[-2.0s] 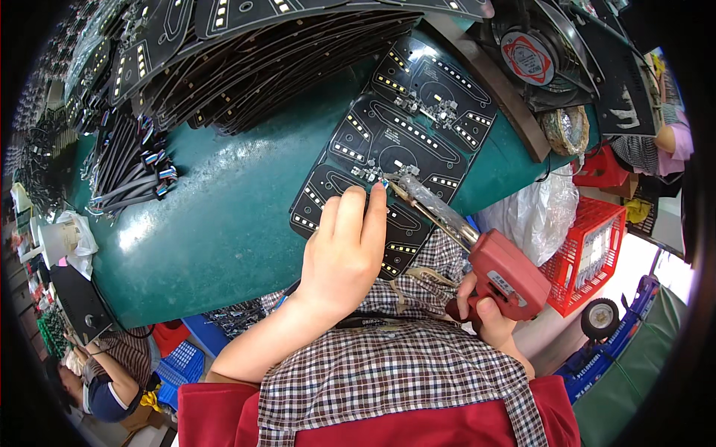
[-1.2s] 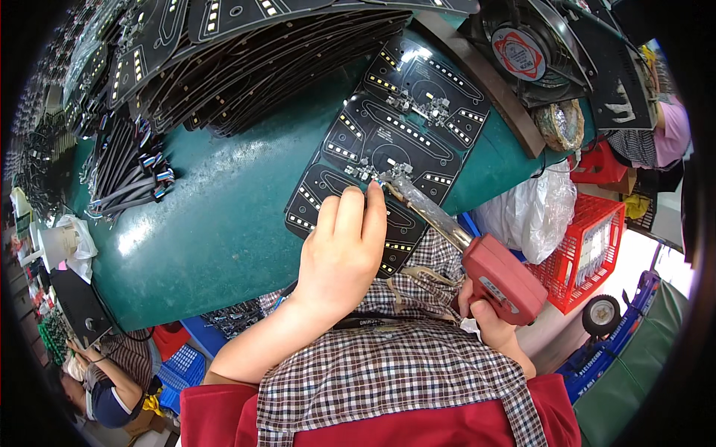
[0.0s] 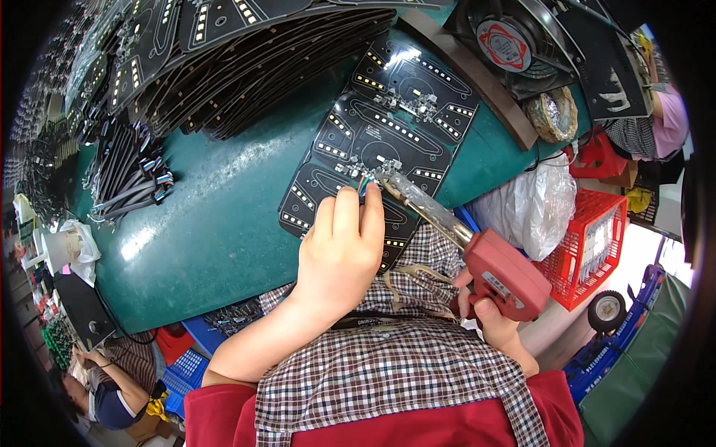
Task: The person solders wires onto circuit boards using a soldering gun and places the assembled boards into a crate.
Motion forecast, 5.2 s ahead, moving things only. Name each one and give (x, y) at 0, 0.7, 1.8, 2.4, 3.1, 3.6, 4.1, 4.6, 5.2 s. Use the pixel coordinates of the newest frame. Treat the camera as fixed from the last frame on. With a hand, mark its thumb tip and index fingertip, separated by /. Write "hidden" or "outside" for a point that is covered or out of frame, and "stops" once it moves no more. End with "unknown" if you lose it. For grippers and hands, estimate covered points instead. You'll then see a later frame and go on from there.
red soldering gun: (484, 251) (482, 253) (521, 249) (522, 234) (517, 179) (512, 169) (510, 181) (506, 183) (505, 184)
black cable with colored leads: (336, 246) (336, 245) (334, 262) (327, 256) hidden hidden hidden hidden hidden
black cable with colored leads: hidden hidden hidden (128, 201) (340, 189) stops
left hand: (359, 223)/(365, 185) (360, 220)/(367, 187) (356, 218)/(360, 190) (157, 180)/(153, 173) (383, 163)/(396, 130) (387, 156)/(396, 128) stops
right hand: (470, 307)/(474, 244) (468, 309)/(488, 236) (507, 301)/(511, 250) (512, 282)/(511, 236) (525, 230)/(509, 188) (522, 218)/(502, 189) (514, 237)/(502, 192) (502, 241)/(499, 186) (503, 241)/(503, 177)

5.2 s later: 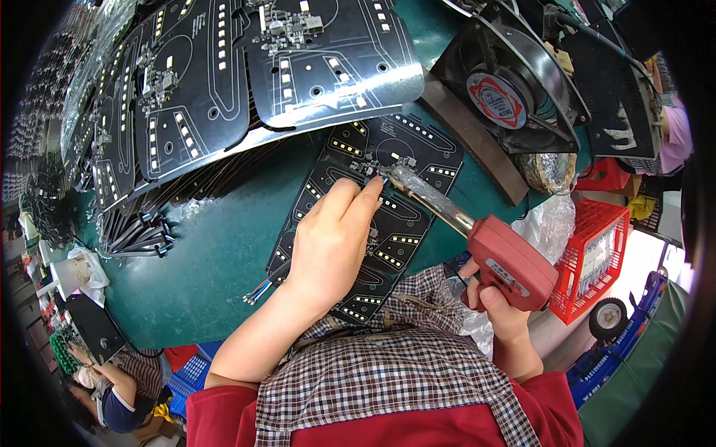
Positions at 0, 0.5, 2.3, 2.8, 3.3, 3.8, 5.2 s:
red soldering gun: (487, 238) (490, 240) (500, 227) (511, 230) (500, 227) (501, 225) (504, 230)
right hand: (476, 298)/(487, 227) (476, 308)/(492, 232) (500, 283)/(493, 230) (509, 285)/(502, 228) (499, 284)/(489, 240) (499, 279)/(495, 225) (499, 290)/(500, 223)

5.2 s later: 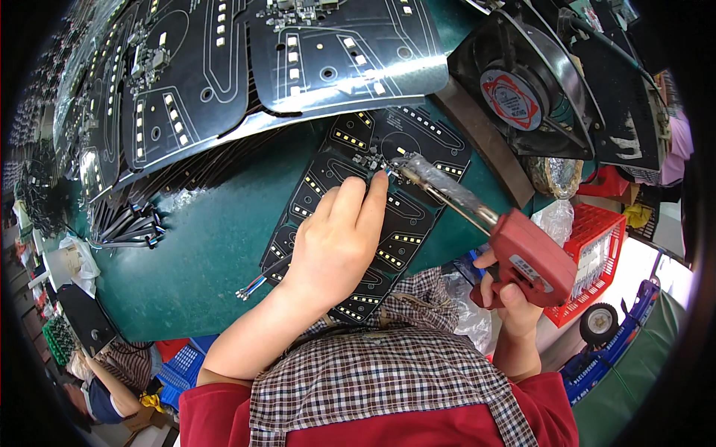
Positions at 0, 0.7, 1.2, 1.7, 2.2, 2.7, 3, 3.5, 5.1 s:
red soldering gun: (509, 232) (504, 243) (490, 248) (496, 247) (499, 252) (508, 270) (501, 272) (493, 269) (450, 56)
black cable with colored leads: (319, 239) (325, 242) (329, 245) (329, 244) (332, 246) (331, 242) (337, 243) (339, 245) hidden
left hand: (369, 206)/(380, 176) (365, 216)/(380, 173) (366, 215)/(378, 173) (366, 218)/(381, 176) (373, 214)/(382, 179) (384, 212)/(398, 191) (388, 211)/(398, 194) (381, 218)/(399, 189) (234, 373)/(230, 364)
right hand: (502, 293)/(504, 225) (499, 298)/(495, 237) (468, 299)/(488, 236) (480, 305)/(496, 234) (485, 306)/(493, 243) (485, 322)/(485, 275) (476, 320)/(487, 263) (467, 314)/(485, 260) (446, 143)/(645, 101)

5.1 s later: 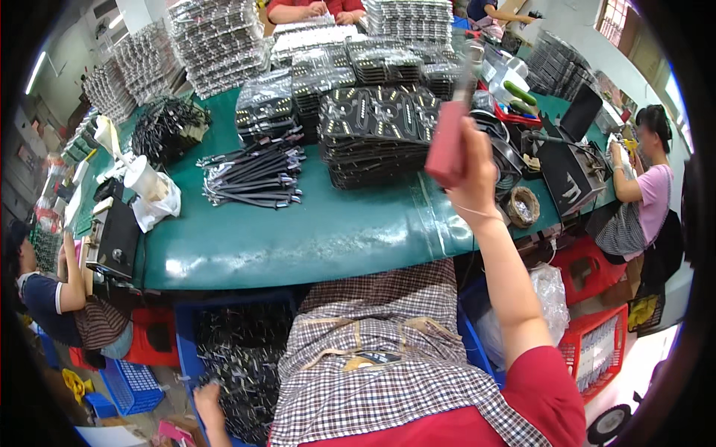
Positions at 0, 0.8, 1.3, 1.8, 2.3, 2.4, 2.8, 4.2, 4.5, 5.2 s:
red soldering gun: (452, 125) (451, 257) (451, 253) (495, 251) (461, 289) (454, 291) (441, 284) (461, 298) (452, 315) (445, 322)
black cable with colored leads: hidden (253, 206) (312, 266) (338, 262) (309, 259) (313, 267) (314, 269) (341, 293) (335, 289) (335, 287)
black cable with colored leads: hidden (253, 202) (282, 199) stops
black cable with colored leads: hidden (253, 199) (282, 195) stops
left hand: (217, 396)/(218, 386) (276, 213)/(274, 202) (345, 271)/(347, 257) (366, 243)/(368, 239) (347, 266)/(358, 247) (349, 268)/(360, 249) (351, 269)/(362, 249) (374, 285)/(381, 264) (370, 281)/(380, 264) (371, 279)/(379, 264)
right hand: (455, 157)/(462, 115) (449, 274)/(452, 254) (435, 279)/(460, 241) (457, 283)/(496, 241) (454, 321)/(454, 293) (442, 326)/(441, 297) (433, 316)/(430, 302) (453, 332)/(450, 306) (439, 348)/(444, 319) (430, 346)/(435, 335)

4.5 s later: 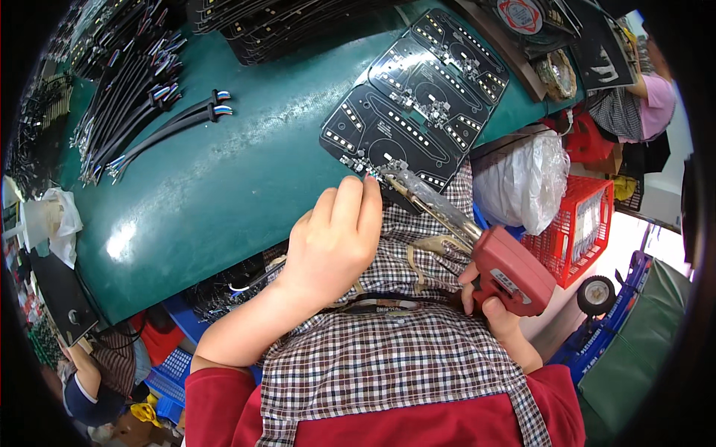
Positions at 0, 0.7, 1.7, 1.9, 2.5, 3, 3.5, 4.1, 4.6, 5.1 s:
red soldering gun: (491, 248) (479, 252) (472, 249) (481, 253) (474, 259) (466, 258) (533, 211) (518, 207) (517, 208) (481, 259)
black cable with colored leads: (307, 246) (306, 243) (297, 246) (298, 246) (305, 247) (304, 248) (327, 244) (324, 245) (320, 247) (328, 238)
left hand: (358, 211)/(367, 181) (358, 207)/(367, 182) (358, 206)/(363, 186) (352, 215)/(365, 182) (356, 209)/(363, 182) (350, 217)/(366, 179) (370, 199)/(374, 187) (365, 199)/(371, 187) (365, 198)/(371, 183) (367, 212)/(380, 185)
right hand: (483, 308)/(477, 248) (469, 302)/(463, 265) (446, 306)/(462, 251) (457, 309)/(467, 252) (445, 308)/(458, 258) (442, 305)/(452, 266) (550, 244)/(506, 221) (540, 220)/(507, 194) (538, 227)/(504, 200) (466, 303)/(466, 258)

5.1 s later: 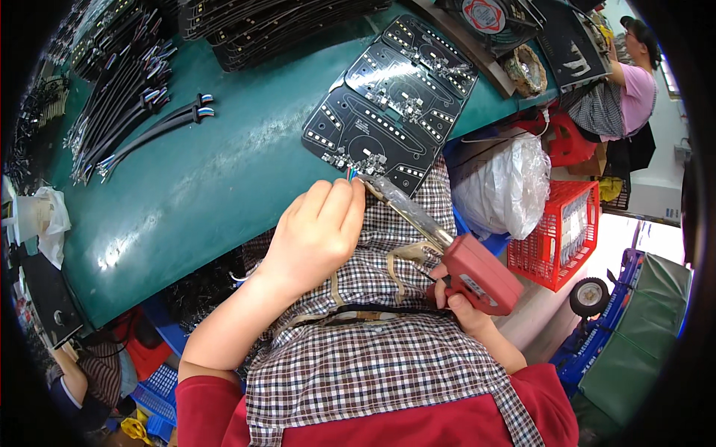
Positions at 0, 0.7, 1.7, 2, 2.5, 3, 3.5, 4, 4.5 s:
red soldering gun: (461, 254) (457, 247) (500, 215) (503, 198) (506, 192) (489, 191) (487, 193) (479, 208) (481, 205)
black cable with colored leads: (153, 132) (153, 132) (145, 135) (146, 145) (330, 165) (333, 166) (330, 162) stops
left hand: (343, 211)/(354, 183) (343, 213)/(357, 178) (208, 141)/(201, 118) (183, 136)/(188, 111) (363, 157)/(380, 119) (374, 157)/(382, 128) stops
right hand: (449, 299)/(445, 255) (439, 291)/(442, 257) (488, 258)/(473, 222) (491, 242)/(478, 205) (503, 232)/(485, 199) (489, 234)/(469, 203) (487, 237)/(467, 211) (474, 246)/(465, 225) (473, 250)/(467, 206)

